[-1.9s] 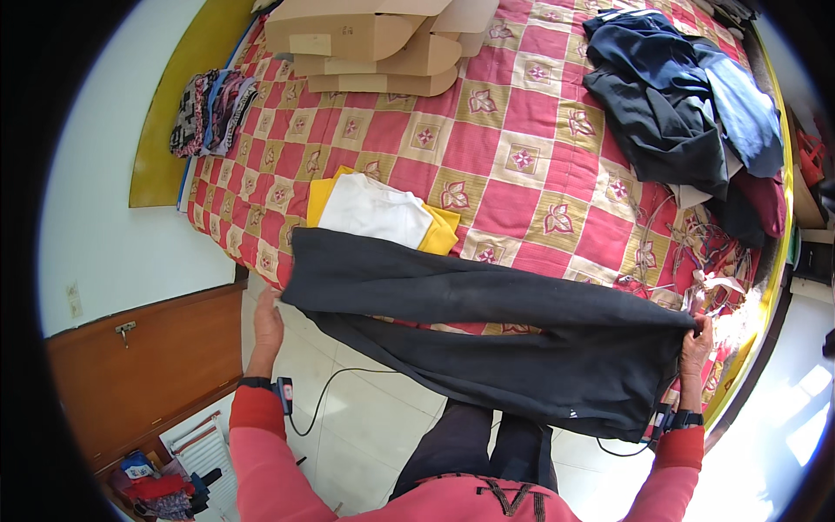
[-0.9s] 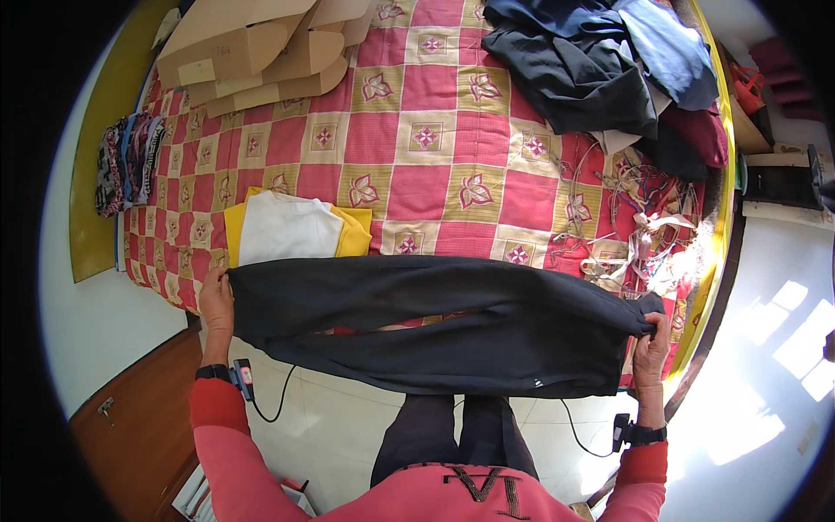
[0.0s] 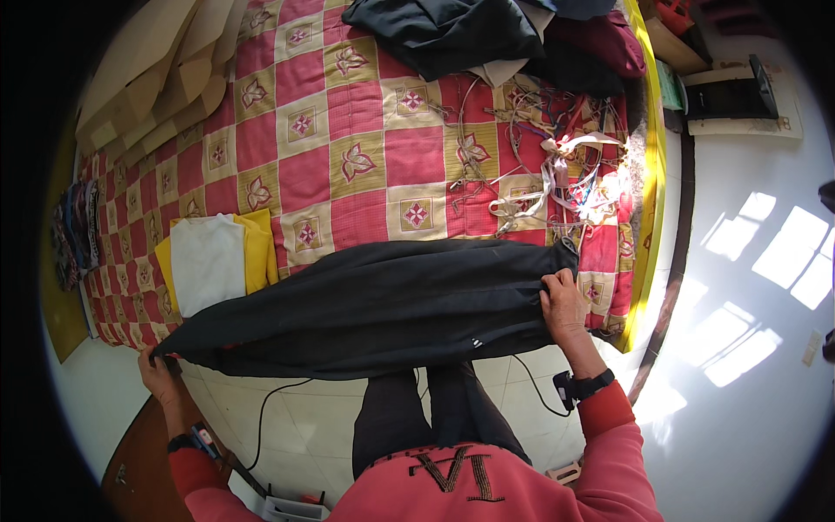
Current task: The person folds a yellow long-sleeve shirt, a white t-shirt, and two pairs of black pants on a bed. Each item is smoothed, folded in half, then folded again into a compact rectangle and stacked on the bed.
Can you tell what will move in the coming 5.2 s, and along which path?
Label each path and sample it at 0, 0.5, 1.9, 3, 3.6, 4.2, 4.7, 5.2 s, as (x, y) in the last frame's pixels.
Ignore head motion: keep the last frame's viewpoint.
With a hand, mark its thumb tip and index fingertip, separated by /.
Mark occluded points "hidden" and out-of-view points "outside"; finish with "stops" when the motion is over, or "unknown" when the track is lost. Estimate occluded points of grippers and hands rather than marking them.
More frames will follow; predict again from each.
black pants with small white logo: (385, 307) (368, 317) (343, 237) (344, 232) (346, 245) stops
left hand: (152, 359)/(147, 347) (127, 370)/(120, 358) (189, 247)/(173, 230) (174, 265)/(177, 273) (166, 280)/(163, 280) (208, 208)/(214, 195) (207, 209)/(211, 203) (189, 198)/(186, 191)
right hand: (544, 293)/(548, 282) (623, 292)/(623, 283) (492, 203)/(497, 170) (342, 277)/(334, 266) (349, 299)/(339, 295) (356, 299)/(332, 286) stops

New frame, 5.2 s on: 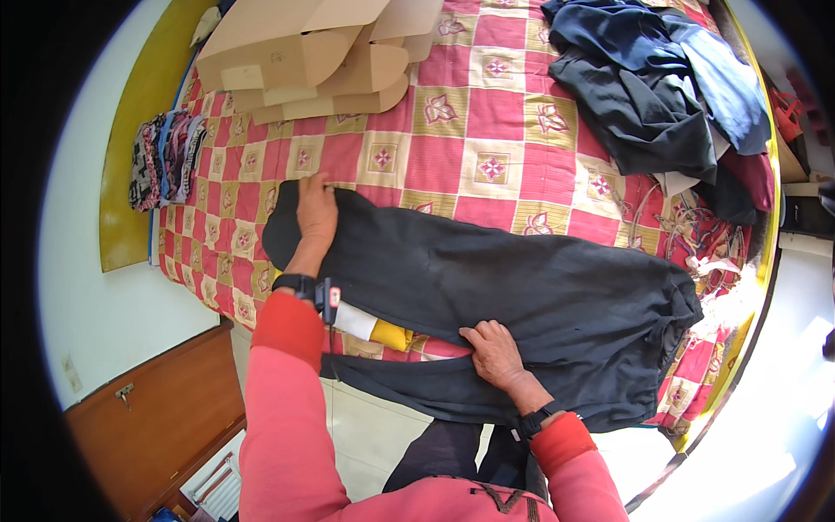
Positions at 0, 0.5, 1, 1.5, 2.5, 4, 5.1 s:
black pants with small white logo: (489, 295) (519, 305) (532, 323) (524, 324) (501, 314) (490, 308) (510, 339)
left hand: (328, 186)/(326, 177) (341, 222)/(325, 200) (369, 250)/(349, 227) (578, 441)/(596, 426) (575, 427)/(593, 415) (283, 329)/(278, 331) (240, 410)/(242, 405)
right hand: (478, 349)/(463, 333) (475, 348)/(464, 328) (658, 333)/(677, 324) (682, 319)/(681, 312) (641, 412)/(642, 407) (646, 400)/(658, 396) (675, 413)/(672, 391)

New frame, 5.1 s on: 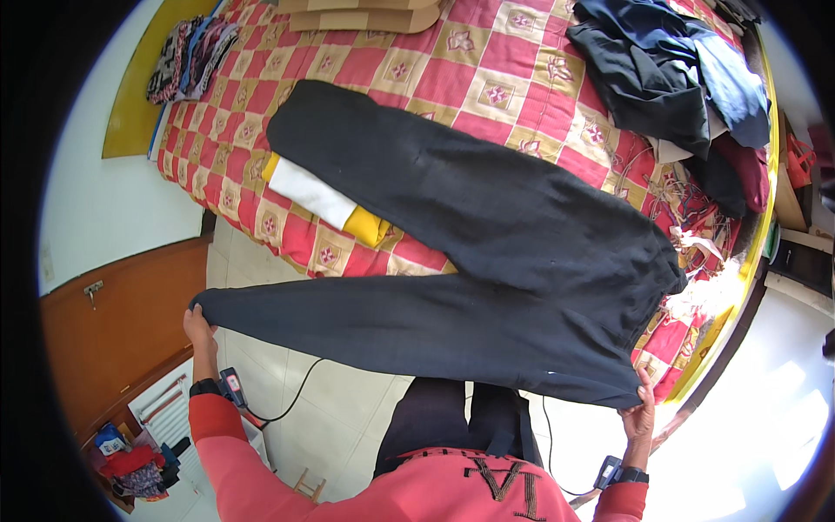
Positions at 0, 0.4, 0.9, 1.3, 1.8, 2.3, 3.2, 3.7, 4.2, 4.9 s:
black pants with small white logo: (483, 261) (459, 210) (445, 192) (443, 178) (445, 192) (430, 188) (442, 195) (471, 205) (488, 209) (459, 182)
left hand: (198, 303)/(201, 300) (203, 153)/(207, 150) (236, 128)/(236, 124) (218, 112)/(217, 113) (284, 114)/(276, 113) (266, 122)/(261, 122) (321, 89)/(323, 88) (328, 104)/(323, 95) (350, 148)/(352, 127) (534, 152)/(532, 144)
right hand: (641, 391)/(639, 369) (679, 335)/(674, 327) (666, 330)/(668, 327) (691, 341)/(690, 336) (665, 308)/(670, 309) (655, 300)/(666, 295) (653, 302)/(667, 294) (653, 300)/(663, 298) (678, 281)/(685, 287) (597, 256)/(611, 225)

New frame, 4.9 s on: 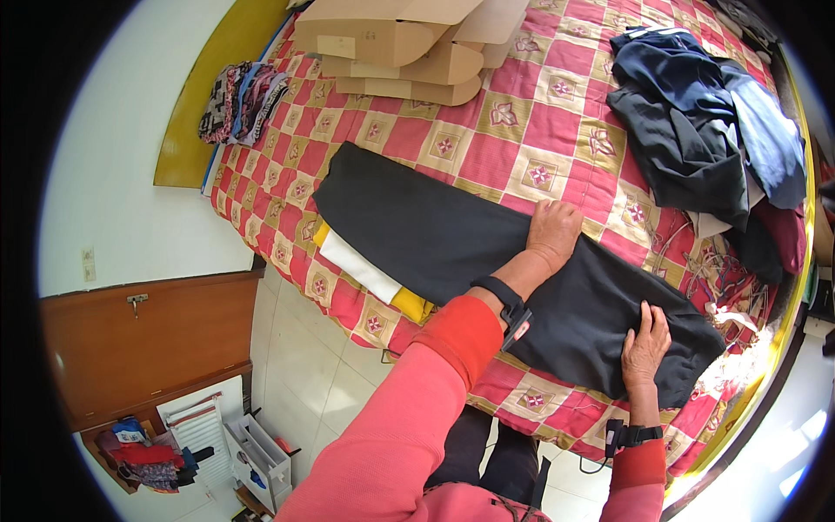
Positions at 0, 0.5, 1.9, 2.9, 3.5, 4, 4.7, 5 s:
black pants with small white logo: (502, 261) (499, 271) (565, 292) (602, 320) (602, 324) (588, 313) (605, 312) (606, 310)
left hand: (576, 232)/(574, 223) (325, 210)/(320, 215) (538, 324)/(539, 307) (568, 366)/(577, 349) (545, 392)/(559, 381) (535, 230)/(535, 223) (499, 298)/(486, 295) (504, 336)/(492, 327)
right hand: (633, 334)/(648, 303) (601, 344)/(613, 316) (597, 339)/(608, 314) (659, 373)/(677, 359) (668, 373)/(683, 357) (614, 309)/(628, 286) (548, 255)/(551, 242) (521, 229)/(527, 221)

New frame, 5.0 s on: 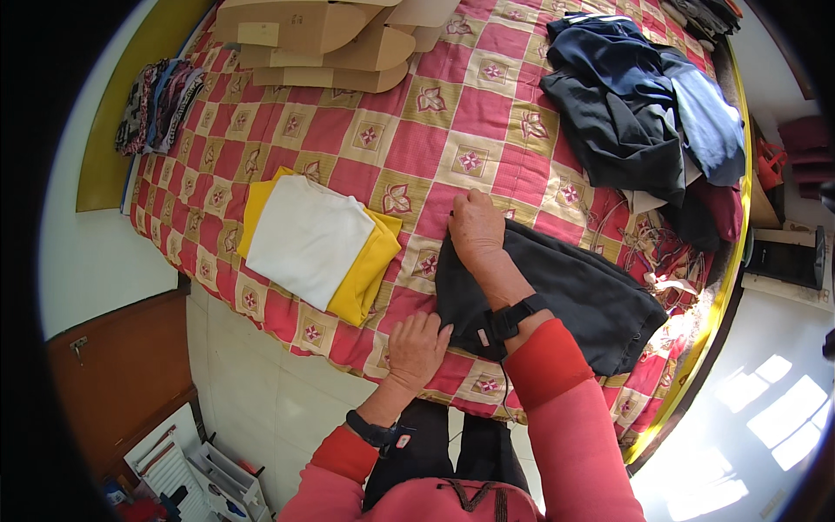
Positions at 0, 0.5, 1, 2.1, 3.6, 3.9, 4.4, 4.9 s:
black pants with small white logo: (548, 290) (536, 294) (547, 304) (594, 321) (604, 313) (590, 330) (481, 316) (484, 317)
left hand: (448, 327)/(434, 320) (430, 329)/(420, 325) (443, 318)/(439, 289) (523, 353)/(526, 327) (557, 330)/(540, 301) (551, 368)/(544, 339) (421, 334)/(414, 311) (430, 342)/(418, 311)
right hand: (453, 217)/(458, 209) (472, 205)/(478, 194) (505, 269)/(520, 244) (623, 391)/(623, 382) (611, 364)/(623, 348) (595, 397)/(609, 384) (553, 372)/(556, 360) (538, 352)/(529, 345)

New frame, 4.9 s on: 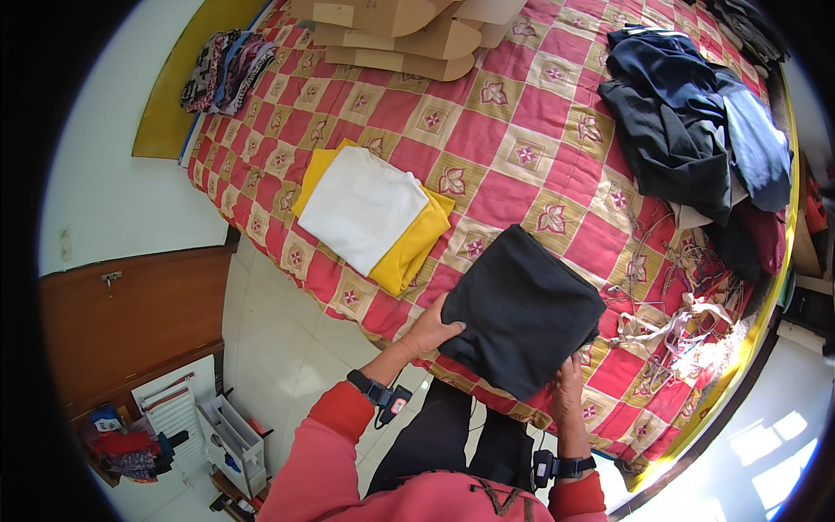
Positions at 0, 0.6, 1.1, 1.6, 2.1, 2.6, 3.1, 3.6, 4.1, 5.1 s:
black pants with small white logo: (521, 311) (520, 308) (509, 297) (432, 272) (352, 218) (351, 210) (347, 210) (328, 206) (352, 199) (353, 209)
dark charcoal-black pants: (669, 147) (669, 147) (669, 147) (669, 147) (669, 147) (669, 147) (669, 147) (669, 147) (669, 147) (628, 192)
left hand: (463, 325)/(458, 295) (462, 323)/(460, 292) (439, 299)/(437, 272) (351, 261)/(356, 232) (317, 226)/(304, 197) (394, 255)/(370, 210) (373, 234)/(356, 208) (329, 213)/(319, 207) (406, 198)/(389, 175) (502, 333)/(522, 318)
right hand: (567, 354)/(560, 348) (541, 354)/(566, 336) (525, 353)/(550, 336) (474, 345)/(500, 311) (440, 312)/(447, 294) (527, 338)/(529, 335) (617, 346)/(622, 337) (613, 345)/(618, 330) (607, 340)/(612, 330) (605, 339)/(610, 328)

